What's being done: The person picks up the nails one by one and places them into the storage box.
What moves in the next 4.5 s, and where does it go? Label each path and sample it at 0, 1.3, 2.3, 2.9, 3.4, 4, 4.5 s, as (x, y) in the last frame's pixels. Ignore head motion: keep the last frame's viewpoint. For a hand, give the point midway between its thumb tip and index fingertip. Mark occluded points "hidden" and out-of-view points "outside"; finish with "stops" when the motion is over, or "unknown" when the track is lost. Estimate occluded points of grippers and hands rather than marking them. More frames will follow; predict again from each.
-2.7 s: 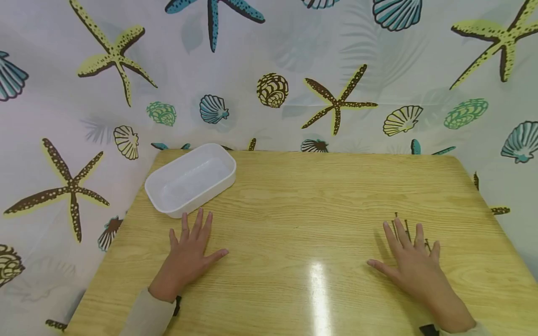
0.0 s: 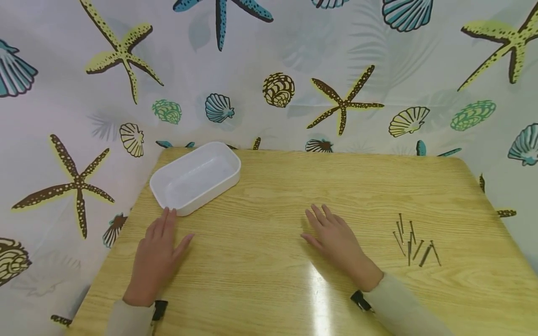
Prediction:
white plastic storage box: (196, 178) (196, 178) (196, 178) (196, 178) (196, 178) (201, 180) (215, 187)
left hand: (190, 221) (167, 202) (160, 187) (160, 184) (161, 186) (164, 186) (178, 187)
right hand: (305, 221) (269, 211) (249, 198) (245, 181) (239, 178) (243, 177) (259, 173)

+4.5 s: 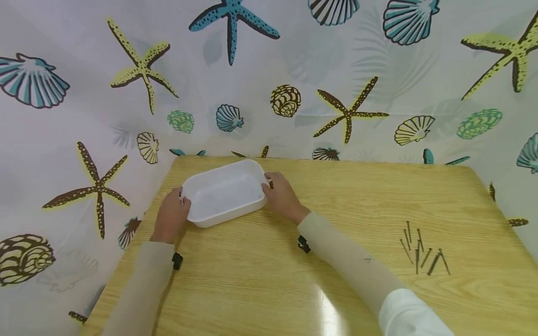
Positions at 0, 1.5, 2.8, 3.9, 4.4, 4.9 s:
white plastic storage box: (224, 192) (281, 211) (323, 228) (318, 232) stops
left hand: (189, 192) (242, 198) (277, 209) (269, 216) stops
right hand: (266, 179) (324, 199) (368, 219) (364, 222) (367, 222) (412, 223)

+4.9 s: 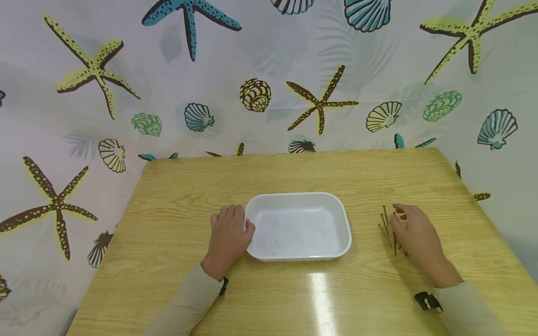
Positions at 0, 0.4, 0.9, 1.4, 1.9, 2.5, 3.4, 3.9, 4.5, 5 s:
dark metal nail: (421, 241) (421, 241) (421, 241) (420, 240) (420, 238) (419, 237) (421, 231) (418, 224) (409, 220) (399, 219)
right hand: (387, 209) (408, 213) (420, 233) (414, 239) (415, 238) (414, 237) (416, 232) (413, 226) (405, 223) (396, 221)

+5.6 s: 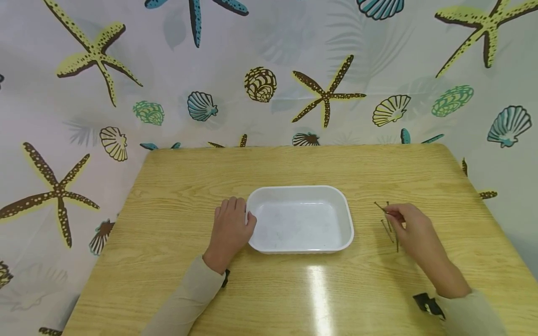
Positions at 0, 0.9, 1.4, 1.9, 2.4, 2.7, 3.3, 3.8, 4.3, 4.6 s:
dark metal nail: (382, 208) (348, 205) (332, 204) (319, 205) (312, 202) (308, 203) (305, 205) stops
right hand: (381, 213) (350, 207) (334, 207) (322, 207) (314, 202) (311, 202) (308, 204) stops

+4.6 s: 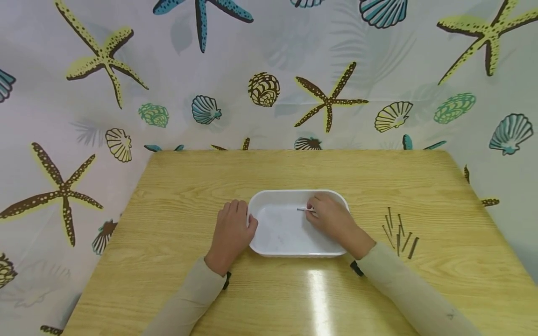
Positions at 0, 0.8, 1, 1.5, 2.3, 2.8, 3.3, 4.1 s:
dark metal nail: (414, 248) (414, 248) (414, 248) (414, 248) (414, 248) (414, 246) (410, 241) (409, 238)
right hand: (308, 209) (333, 215) (348, 212) (387, 221) (415, 238) (407, 242) stops

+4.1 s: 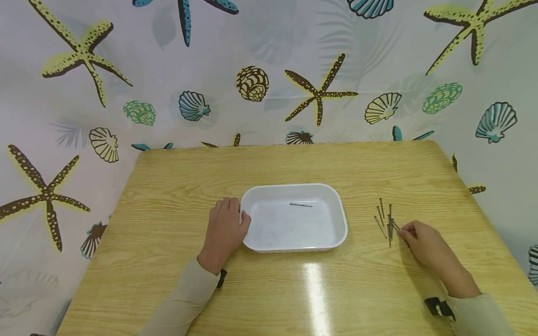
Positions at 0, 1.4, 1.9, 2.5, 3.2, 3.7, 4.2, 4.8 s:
dark metal nail: (399, 229) (388, 215) (373, 212) (349, 209) (324, 213) (306, 217) (300, 220) (296, 235)
right hand: (396, 229) (386, 218) (373, 214) (352, 211) (327, 214) (310, 217) (303, 218) (301, 232)

